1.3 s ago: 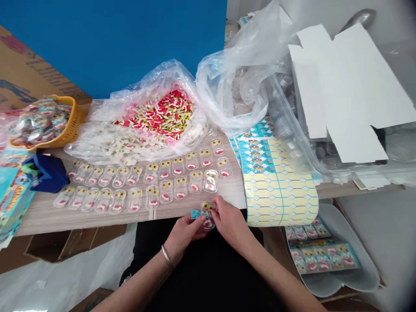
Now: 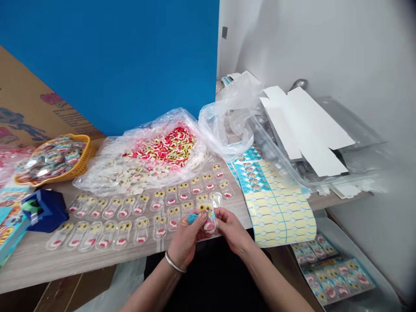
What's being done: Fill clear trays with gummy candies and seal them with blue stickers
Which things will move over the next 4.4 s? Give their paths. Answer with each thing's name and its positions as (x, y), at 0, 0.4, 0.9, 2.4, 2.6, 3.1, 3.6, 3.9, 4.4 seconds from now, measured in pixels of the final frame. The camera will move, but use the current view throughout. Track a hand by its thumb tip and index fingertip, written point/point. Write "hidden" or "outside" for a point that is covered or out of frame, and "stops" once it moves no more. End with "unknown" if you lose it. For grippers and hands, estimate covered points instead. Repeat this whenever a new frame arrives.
left hand: (209, 215)/(207, 219) (209, 215)/(206, 216) (208, 214)/(208, 212) (206, 168)/(210, 169) (243, 200)/(239, 194) (258, 201)/(254, 200) (256, 200)/(254, 199) (250, 205)/(249, 196) (259, 208)/(263, 206)
right hand: (214, 215)/(212, 217) (218, 213)/(218, 212) (213, 216)/(213, 217) (251, 195)/(252, 190) (257, 206)/(260, 197) (263, 203)/(258, 196) (255, 195)/(251, 198) (261, 187)/(259, 192) (274, 202)/(272, 197)

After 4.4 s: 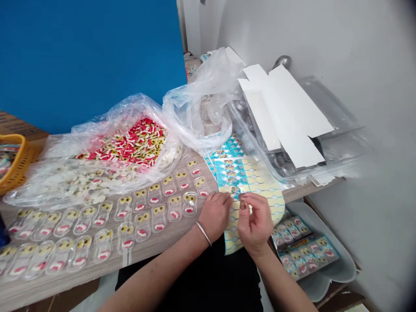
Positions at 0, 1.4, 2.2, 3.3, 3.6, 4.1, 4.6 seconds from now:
clear tray of gummy candies: (190, 205) (190, 205) (193, 223) stops
blue sticker: (236, 194) (183, 231) (182, 247) (182, 249) (181, 246) (183, 247) (192, 224)
left hand: (233, 208)/(238, 205) (176, 237)/(182, 214) (169, 253)/(181, 226) (171, 254)/(185, 222) (171, 251)/(186, 221) (176, 250)/(190, 221) (185, 224)/(185, 225)
right hand: (244, 206)/(241, 200) (202, 218)/(197, 202) (204, 218)/(197, 214) (193, 221)/(191, 210) (193, 222)/(190, 210) (192, 241)/(189, 239) (199, 221)/(197, 214)

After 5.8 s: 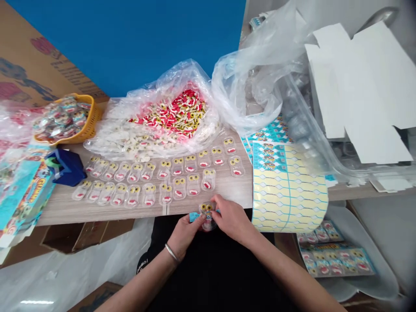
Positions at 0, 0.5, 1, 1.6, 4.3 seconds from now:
clear tray of gummy candies: (207, 217) (214, 204) (227, 210) (230, 190) hidden
blue sticker: (204, 216) (213, 202) (225, 205) (227, 189) hidden
left hand: (209, 214)/(209, 220) (211, 200)/(211, 203) (226, 206)/(226, 215) (221, 187)/(218, 187) (162, 119)/(161, 119)
right hand: (213, 211)/(211, 203) (226, 201)/(228, 204) (232, 206)/(228, 201) (232, 190)/(231, 191) (263, 180)/(262, 176)

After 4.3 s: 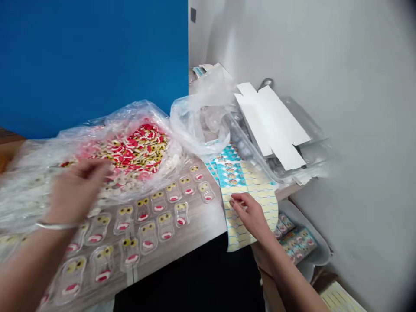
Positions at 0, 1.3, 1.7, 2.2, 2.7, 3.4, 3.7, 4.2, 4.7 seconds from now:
blue sticker: hidden hidden hidden hidden hidden (234, 192) (234, 192) (243, 195) (211, 204)
yellow backing sheet with blue stickers: (248, 201) (255, 213) (257, 215) (254, 217) (253, 215) (253, 218) (253, 214) (249, 214) (255, 204)
left hand: (118, 165)/(117, 163) (236, 202)/(230, 199) (240, 202)/(230, 199) (239, 203)/(230, 199) (236, 203)/(229, 200) (235, 202)/(229, 199) (232, 203)/(228, 199) (236, 208)/(238, 203) (210, 214)/(209, 216)
right hand: (232, 202)/(230, 198) (231, 197)/(228, 200) (233, 193)/(233, 196) (233, 194)/(232, 199) (235, 198)/(232, 200) (231, 197)/(229, 201) (235, 195)/(234, 197) (248, 190)/(245, 191) (213, 225)/(207, 220)

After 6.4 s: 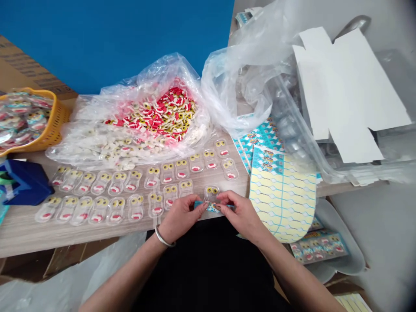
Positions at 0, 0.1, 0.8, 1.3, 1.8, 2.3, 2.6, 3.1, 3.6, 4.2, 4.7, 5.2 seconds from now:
clear tray of gummy candies: (211, 198) (211, 198) (211, 207) (203, 220) (198, 221) (219, 228) (220, 228) (219, 203) (219, 211) (181, 194) hidden hidden
blue sticker: (211, 207) (212, 204) (211, 206) (200, 219) (196, 218) (215, 223) (216, 222) (214, 201) (219, 208) (183, 194) hidden hidden
left hand: (209, 203)/(203, 212) (208, 200)/(200, 209) (207, 205)/(199, 210) (199, 232)/(199, 229) (199, 220)/(201, 226) (218, 227)/(224, 234) (222, 229)/(224, 235) (222, 206)/(220, 203) (217, 204)/(215, 204) (179, 189)/(182, 186) outside (179, 161)/(182, 156)
right hand: (219, 204)/(216, 201) (218, 201)/(218, 200) (216, 201)/(213, 195) (207, 213)/(206, 208) (212, 214)/(212, 211) (226, 225)/(220, 217) (219, 225)/(215, 214) (225, 204)/(224, 205) (228, 209)/(224, 206) (192, 200)/(192, 195) unknown

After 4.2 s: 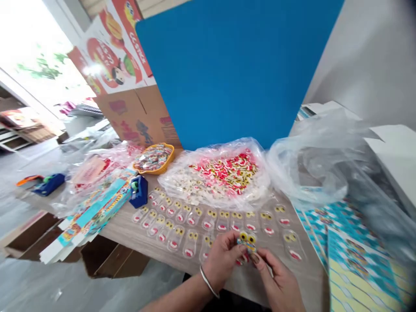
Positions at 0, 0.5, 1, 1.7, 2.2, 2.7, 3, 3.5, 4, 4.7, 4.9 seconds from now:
blue sticker: hidden hidden hidden outside outside (395, 283) (390, 278) (398, 286) (401, 290) outside outside
yellow backing sheet with blue stickers: (367, 276) (367, 276) (367, 276) outside outside outside outside outside outside outside outside
left hand: (248, 241)/(247, 239) (158, 135)/(155, 134) (247, 213)/(248, 209) (369, 290)/(352, 273) (365, 292)/(358, 284) (362, 293)/(352, 284) (356, 293)/(345, 282) (360, 297)/(348, 283) (368, 301)/(354, 288) (360, 306)/(368, 298) (369, 306)/(376, 307)

